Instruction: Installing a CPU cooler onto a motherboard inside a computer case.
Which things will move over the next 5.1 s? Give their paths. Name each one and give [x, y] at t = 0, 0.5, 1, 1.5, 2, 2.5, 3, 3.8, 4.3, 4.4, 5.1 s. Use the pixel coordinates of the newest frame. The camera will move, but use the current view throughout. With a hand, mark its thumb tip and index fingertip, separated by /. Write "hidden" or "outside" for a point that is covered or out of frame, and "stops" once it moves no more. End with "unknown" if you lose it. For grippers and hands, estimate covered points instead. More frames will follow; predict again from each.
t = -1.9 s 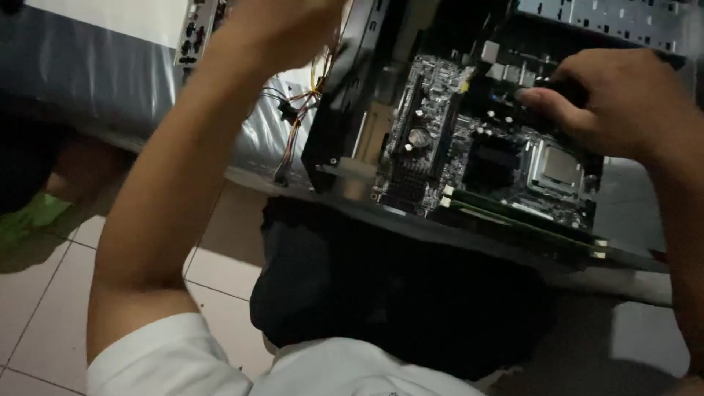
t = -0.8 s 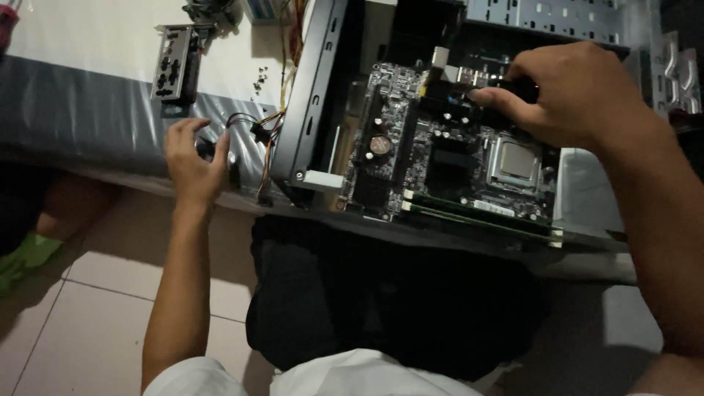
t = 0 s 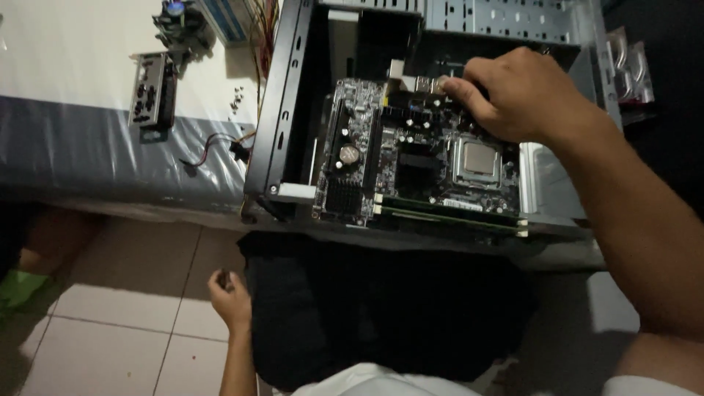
black CPU cooler fan with blue label: [180, 26] [180, 26] [180, 26] [180, 26] [180, 26] [180, 26] [180, 26] [180, 26] [167, 9] [170, 9] outside
black motherboard with RAM sticks: [420, 157] [415, 158] [415, 157] [415, 159] [415, 155] [415, 156] [415, 157] [420, 160] [417, 167] [417, 171] [420, 175]
left hand: [230, 276]/[219, 272] [252, 301]/[244, 295] [215, 248]/[220, 258] [244, 247]/[249, 258] [233, 276]/[236, 277] [247, 273]/[246, 271] [244, 274]/[244, 274] [116, 95]/[113, 100] [189, 34]/[130, 12] [195, 31]/[151, 14] outside

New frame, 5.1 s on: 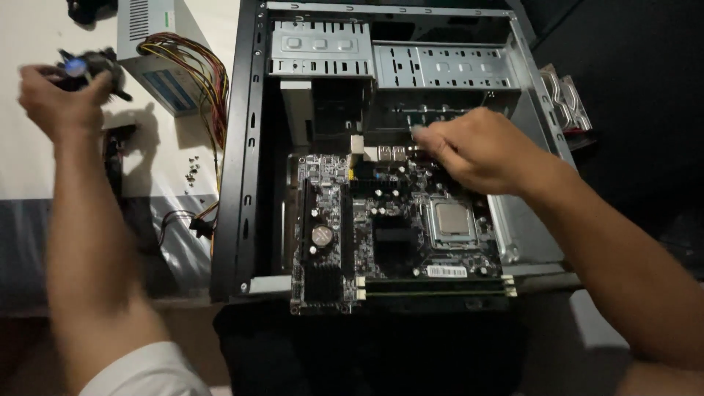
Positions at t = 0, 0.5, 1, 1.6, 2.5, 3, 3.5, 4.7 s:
black CPU cooler fan with blue label: [85, 74] [47, 28] [391, 94] [481, 178] [492, 186] [483, 210] [472, 209] [472, 209]
black motherboard with RAM sticks: [397, 229] [398, 217] [394, 213] [410, 224] [411, 230] [410, 233] [406, 225] [401, 221]
left hand: [106, 73]/[56, 73] [44, 4]/[46, 21] [392, 153]/[391, 70] [462, 211]/[471, 152] [470, 228]/[481, 162] [467, 247]/[477, 193] [442, 151]/[446, 137] [473, 158]/[404, 159]
right hand: [421, 140]/[443, 163] [452, 100]/[426, 145] [500, 57]/[432, 133] [522, 58]/[430, 141] [530, 61]/[433, 145] [525, 66]/[429, 141] [502, 91]/[425, 146] [473, 97]/[431, 122]

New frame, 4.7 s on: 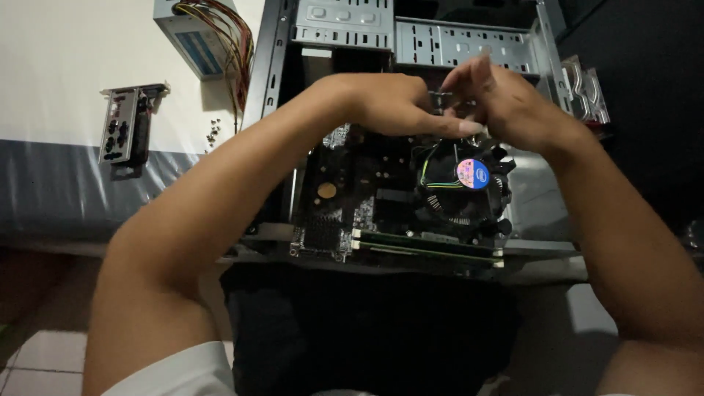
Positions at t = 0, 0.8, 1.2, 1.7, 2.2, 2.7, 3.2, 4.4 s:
left hand: [472, 130]/[406, 129] [445, 131]/[400, 136] [452, 116]/[396, 131] [449, 161]/[394, 138] [446, 169]/[399, 139] [452, 144]/[403, 140] [456, 123]/[393, 137] [452, 144]/[394, 137]
right hand: [477, 69]/[439, 99] [473, 67]/[440, 109] [442, 121]/[445, 136] [453, 158]/[427, 120] [455, 144]/[429, 117] [453, 161]/[429, 121] [453, 152]/[425, 128] [455, 161]/[427, 121]

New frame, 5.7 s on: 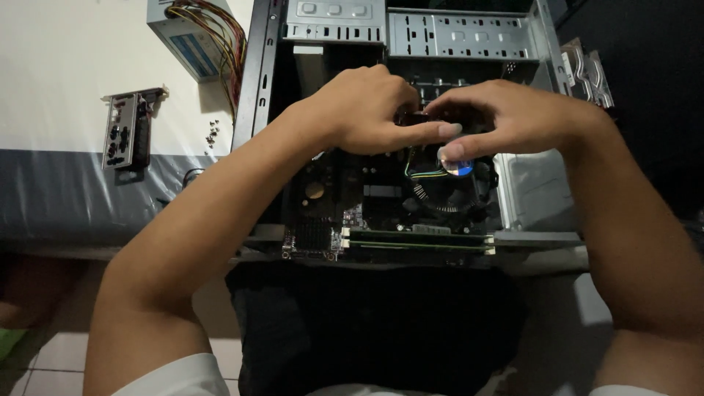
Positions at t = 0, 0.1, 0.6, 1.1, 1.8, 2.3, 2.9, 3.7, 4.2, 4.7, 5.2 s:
left hand: [451, 134]/[386, 130] [451, 135]/[385, 129] [451, 134]/[382, 123] [450, 132]/[382, 126] [452, 164]/[384, 134] [450, 163]/[396, 129] [449, 161]/[390, 131] [456, 166]/[386, 141] stops
right hand: [445, 157]/[424, 115] [444, 156]/[423, 115] [504, 191]/[499, 167] [487, 226]/[491, 198] [494, 212]/[492, 193] [512, 195]/[500, 188] [487, 217]/[493, 195] [490, 219]/[489, 192] [470, 124]/[461, 124] [484, 125]/[463, 119] [478, 139]/[465, 132]

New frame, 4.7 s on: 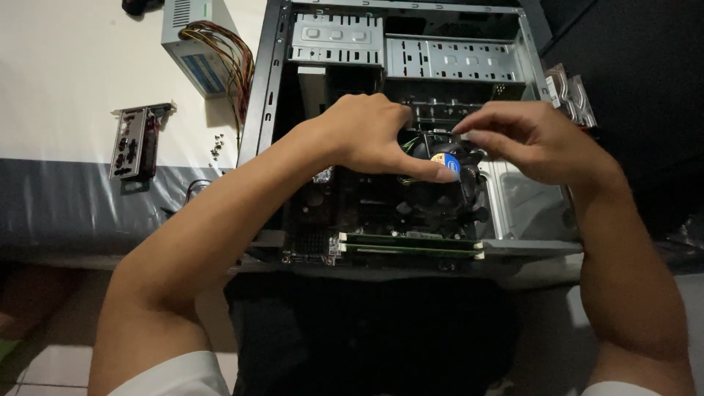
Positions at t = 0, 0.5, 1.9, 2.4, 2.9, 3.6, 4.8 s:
black CPU cooler fan with blue label: [441, 176] [440, 176] [443, 182] [452, 195] [438, 184] [439, 182] [435, 179]
left hand: [451, 178]/[384, 150] [449, 178]/[382, 151] [451, 184]/[401, 132] [452, 218]/[395, 131] [446, 181]/[384, 147] [444, 178]/[381, 152] [442, 175]/[384, 155]
right hand: [474, 140]/[454, 134] [468, 153]/[457, 147] [484, 101]/[485, 113] [498, 113]/[479, 140] [476, 154]/[457, 148] [472, 161]/[456, 158] [464, 164]/[466, 137]

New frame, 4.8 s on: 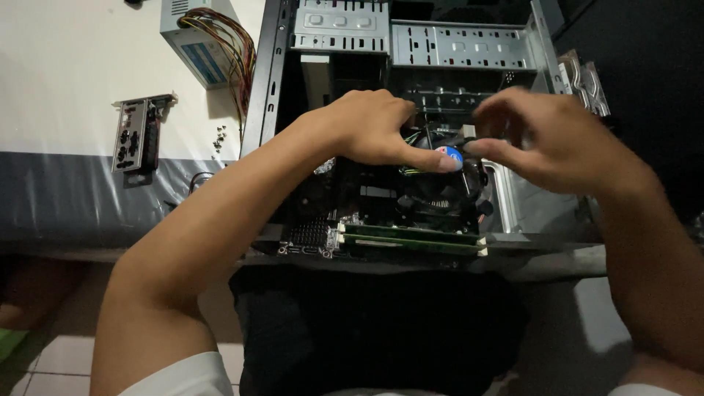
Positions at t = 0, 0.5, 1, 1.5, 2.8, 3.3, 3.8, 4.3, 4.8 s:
left hand: [453, 166]/[392, 146] [455, 170]/[389, 138] [457, 170]/[402, 129] [450, 169]/[408, 124] [450, 174]/[418, 122] [461, 176]/[401, 136] [461, 182]/[410, 125] [457, 174]/[411, 128] [457, 176]/[405, 136]
right hand: [474, 155]/[477, 127] [487, 232]/[478, 207] [484, 226]/[481, 210] [492, 225]/[485, 211] [487, 217]/[483, 206] [485, 221]/[481, 211] [495, 214]/[481, 213] [466, 228]/[485, 215] [471, 228]/[484, 214]

